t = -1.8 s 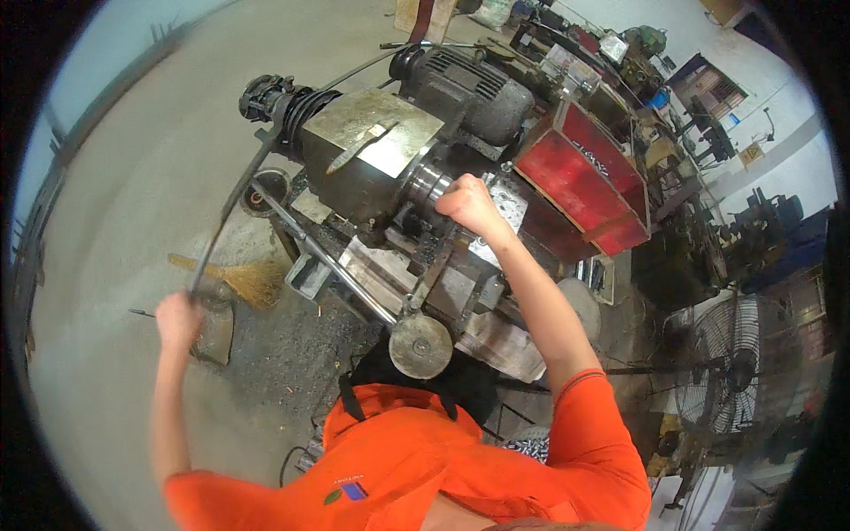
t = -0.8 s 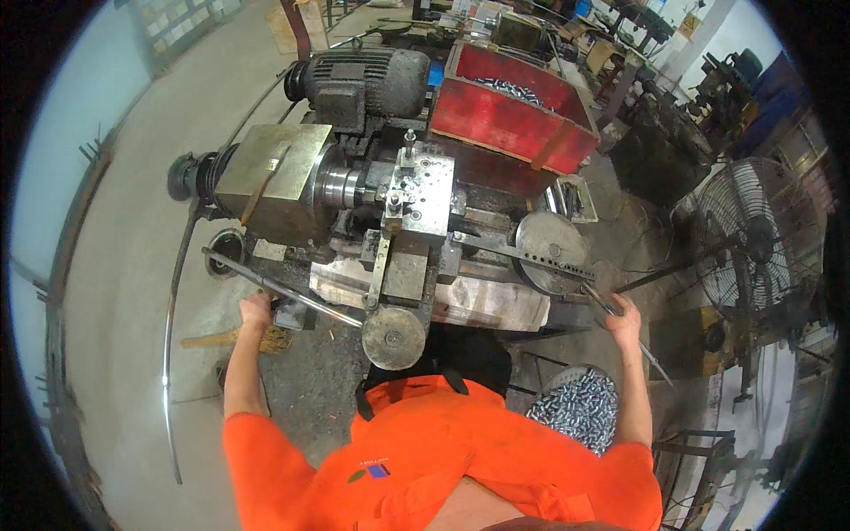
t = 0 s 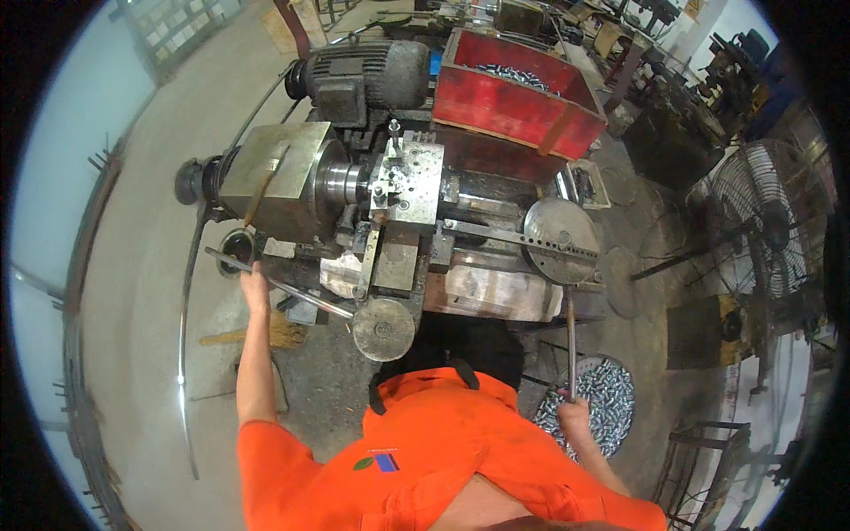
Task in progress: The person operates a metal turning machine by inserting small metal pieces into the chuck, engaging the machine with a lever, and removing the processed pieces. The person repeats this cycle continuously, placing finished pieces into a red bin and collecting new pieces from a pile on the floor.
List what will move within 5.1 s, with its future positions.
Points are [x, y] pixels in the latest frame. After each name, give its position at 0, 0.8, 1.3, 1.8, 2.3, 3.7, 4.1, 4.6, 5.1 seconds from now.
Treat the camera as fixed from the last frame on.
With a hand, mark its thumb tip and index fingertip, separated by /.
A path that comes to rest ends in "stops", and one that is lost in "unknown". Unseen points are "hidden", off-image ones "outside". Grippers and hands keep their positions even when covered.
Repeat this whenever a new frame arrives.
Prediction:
long curved steel clamping lever: [183, 313] [183, 313] [183, 313] [183, 313] [188, 310] [212, 299] stops
steel carriage feed lever: [572, 356] [638, 320] [647, 316] stops
left hand: [256, 260]/[260, 263] [261, 265]/[266, 272] [291, 303]/[277, 307] [300, 311]/[287, 307] [182, 316]/[171, 305] [266, 291]/[258, 276] [327, 275]/[324, 274] [321, 273]/[318, 271] [322, 271]/[317, 270]
right hand: [559, 407]/[559, 395] [646, 334]/[663, 318] [565, 365]/[574, 344] [568, 325]/[569, 307] [373, 201]/[375, 192] [514, 117]/[509, 84] [622, 337]/[623, 332] [587, 369]/[596, 366] [585, 367]/[594, 364]

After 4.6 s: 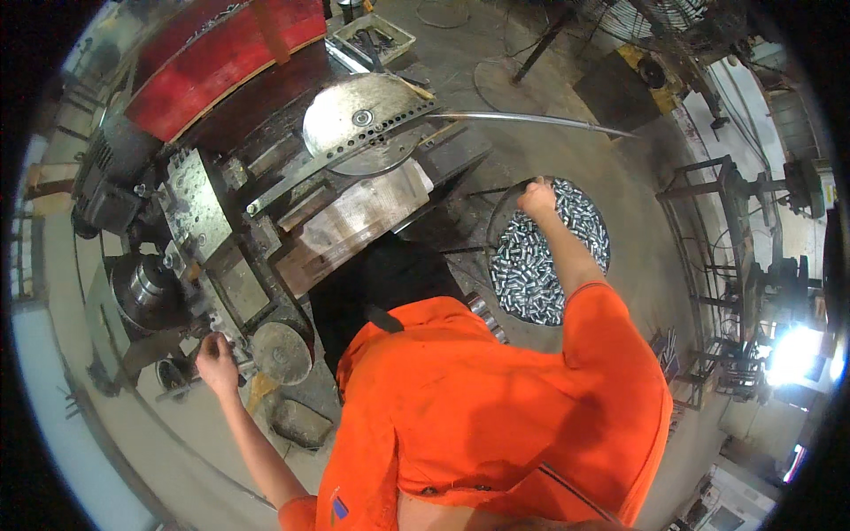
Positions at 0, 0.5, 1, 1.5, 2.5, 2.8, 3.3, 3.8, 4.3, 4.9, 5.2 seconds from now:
long curved steel clamping lever: [183, 443] [183, 443] [183, 443] [183, 443] [203, 479] [193, 469] [174, 475] [166, 469] stops
steel carriage feed lever: [534, 118] [534, 118] [534, 118] [534, 118] [534, 118] [534, 118] [534, 118] [534, 118] [544, 120] [475, 220] [470, 223]
large steel disc with perforated link: [364, 122] [364, 122] [364, 122] [364, 122] [364, 122] [364, 122] [364, 122] [364, 122] [397, 109] [376, 118] [374, 117]
small metal workpiece: hidden [526, 189] [345, 228] [243, 302] [186, 239] [185, 239] [184, 237] [180, 248] stops
left hand: [220, 336]/[219, 335] [219, 335]/[217, 335] [265, 296]/[260, 287] [232, 325]/[244, 327] [248, 479]/[242, 479] [249, 467]/[248, 473] [219, 489]/[217, 489] [250, 366]/[241, 368] [191, 388]/[197, 387] [184, 375]/[189, 373] [185, 374]/[192, 373]
right hand: [521, 200]/[529, 190] [518, 200]/[525, 190] [370, 270]/[341, 254] [271, 334]/[241, 339] [191, 252]/[186, 248] [186, 259]/[182, 253] [185, 259]/[182, 255] [399, 157]/[379, 135] [561, 137]/[563, 121] [505, 274]/[500, 265] [499, 280]/[496, 269]

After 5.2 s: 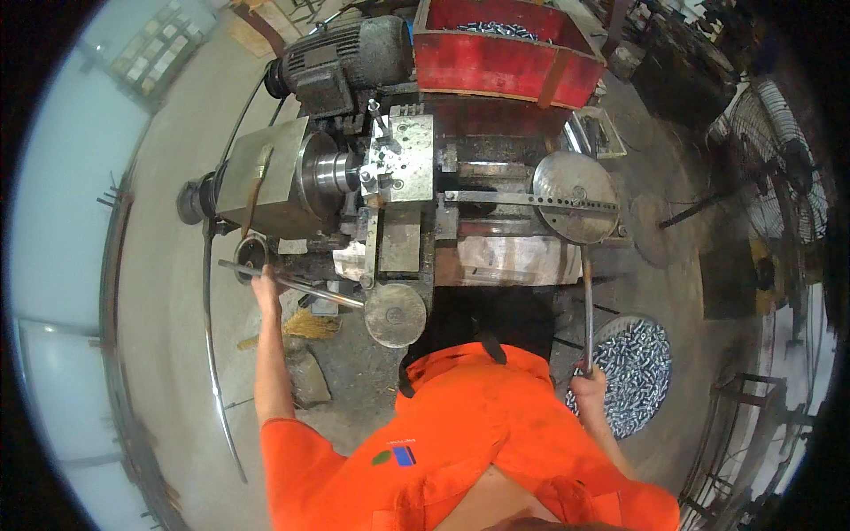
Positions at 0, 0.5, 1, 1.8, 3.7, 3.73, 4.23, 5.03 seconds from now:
steel cross-slide lever with round hub: [300, 287] [303, 285] [318, 285] stops
steel carriage feed lever: [588, 321] [673, 277] stops
left hand: [267, 264]/[272, 268] [272, 263]/[279, 268] [320, 295]/[307, 300] [283, 307]/[277, 302] [339, 268]/[338, 263] [340, 265]/[339, 262] [342, 266]/[337, 261] [422, 257]/[438, 274]
right hand: [576, 379]/[578, 370] [676, 291]/[690, 277] [596, 326]/[607, 304] [437, 195]/[422, 171] [657, 319]/[659, 309] [651, 333]/[653, 325] [617, 331]/[624, 329] [458, 301]/[432, 270]

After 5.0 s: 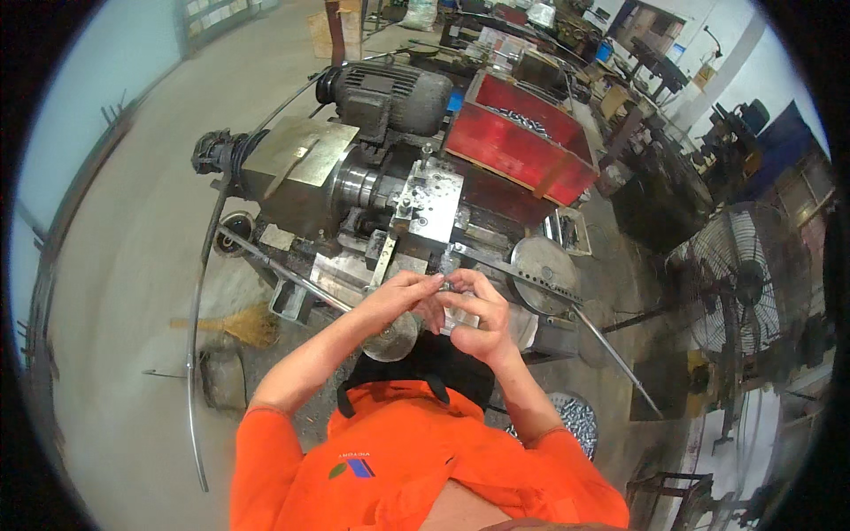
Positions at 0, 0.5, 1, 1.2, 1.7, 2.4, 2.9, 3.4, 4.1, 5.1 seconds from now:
long curved steel clamping lever: [194, 308] [194, 308] [194, 308] [195, 300] [198, 290] [168, 274] stops
steel cross-slide lever with round hub: [295, 277] [295, 277] [295, 277] [295, 277] [295, 277] [295, 277] [295, 277] [285, 280] [276, 281] [292, 287]
steel carriage feed lever: [620, 361] [620, 361] [620, 361] [620, 361] [620, 361] [620, 361] [618, 358] [557, 387] [558, 381] [618, 352]
small metal workpiece: [444, 284] [406, 271] [398, 214] [390, 196] [387, 197] stops
left hand: [443, 283]/[444, 303] [402, 267]/[389, 291] [295, 240]/[295, 249] [199, 288]/[191, 288] [189, 346]/[181, 349] [256, 302]/[247, 300] [259, 298]/[254, 290] [253, 244]/[254, 248] [248, 245]/[251, 253] [294, 304]/[279, 309]
right hand: [458, 329]/[447, 297] [421, 308]/[400, 287] [401, 231]/[394, 219] [395, 210]/[390, 203] [385, 209]/[387, 203] [456, 247]/[449, 225] [614, 370]/[624, 352] [547, 433]/[547, 428] [546, 433]/[549, 423] [530, 388]/[534, 375]

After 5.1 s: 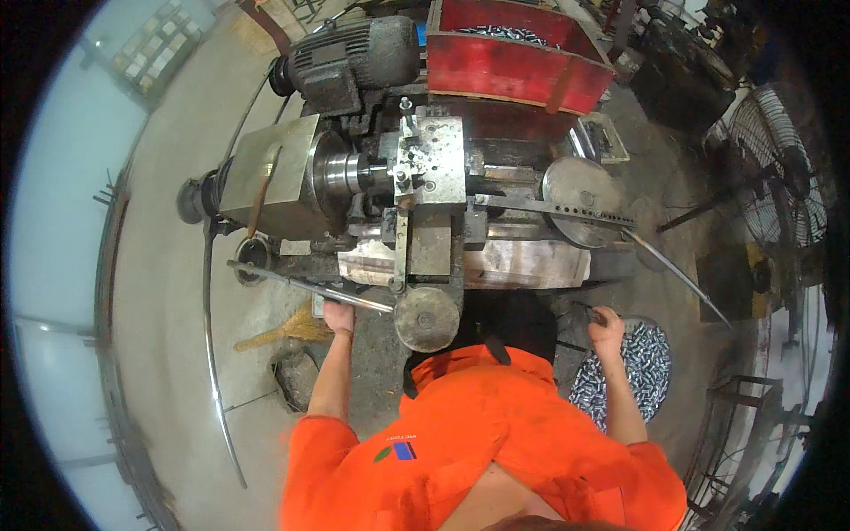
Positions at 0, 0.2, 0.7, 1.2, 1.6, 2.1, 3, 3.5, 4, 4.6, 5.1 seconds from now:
long curved steel clamping lever: [209, 329] [209, 329] [209, 329] [200, 321] [237, 310] [232, 308] [241, 308] stops
small metal workpiece: [379, 173] [379, 173] [388, 168] [424, 127] [455, 96] [495, 59] hidden hidden hidden hidden hidden
small metal workpiece: hidden hidden hidden hidden hidden hidden hidden hidden [632, 314] [436, 262] [387, 182]
left hand: [338, 296]/[325, 305] [331, 305]/[318, 303] [259, 318]/[254, 310] [203, 348]/[200, 361] [251, 357]/[245, 366] [251, 336]/[240, 339] [354, 260]/[349, 261] [344, 257]/[339, 256] [367, 267]/[365, 262] [447, 265]/[437, 273] [280, 271]/[271, 256]
right hand: [594, 324]/[596, 308] [597, 305]/[596, 289] [416, 191]/[406, 173] [382, 192]/[383, 183] [382, 188]/[383, 181] [502, 78]/[493, 60] [636, 347]/[636, 347] [618, 352]/[621, 341] [627, 325]/[627, 314] [468, 304]/[445, 281] [409, 203]/[400, 191]

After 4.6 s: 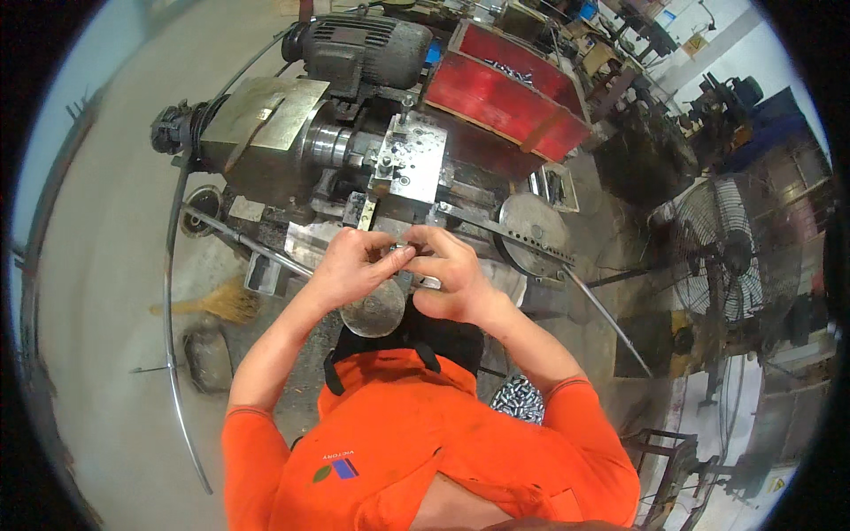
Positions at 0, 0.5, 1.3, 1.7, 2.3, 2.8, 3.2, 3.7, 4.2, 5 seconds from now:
long curved steel clamping lever: [167, 303] [167, 303] [166, 277] [131, 268] stops
steel cross-slide lever with round hub: [263, 250] [263, 250] [263, 250] [263, 250] [263, 250] [263, 250] [255, 258] [251, 258] [249, 258] [248, 265]
steel carriage feed lever: [611, 319] [611, 319] [611, 319] [611, 319] [611, 319] [605, 319] [553, 343] [530, 344] [574, 335] [607, 316]
steel tool block carriage: [413, 158] [413, 158] [413, 158] [413, 158] [413, 158] [413, 158] [402, 159] [391, 159] [383, 162] [391, 167]
small metal workpiece: [401, 247] [367, 166] [367, 159] [368, 156] [358, 156] stops
left hand: [412, 251]/[396, 260] [242, 219]/[235, 202] [174, 335]/[167, 341] [112, 315]/[109, 312] [260, 289]/[249, 280] [218, 255]/[212, 251] [224, 219]/[227, 232] [220, 222]/[223, 226] [223, 221]/[227, 236] [265, 277]/[255, 287]
right hand: [422, 294]/[406, 266] [382, 190]/[376, 178] [360, 168]/[359, 162] [370, 173]/[369, 167] [514, 245]/[508, 222] [603, 331]/[610, 320] [550, 385]/[557, 379] [515, 392]/[515, 385] [579, 363]/[597, 340] [526, 355]/[534, 337]

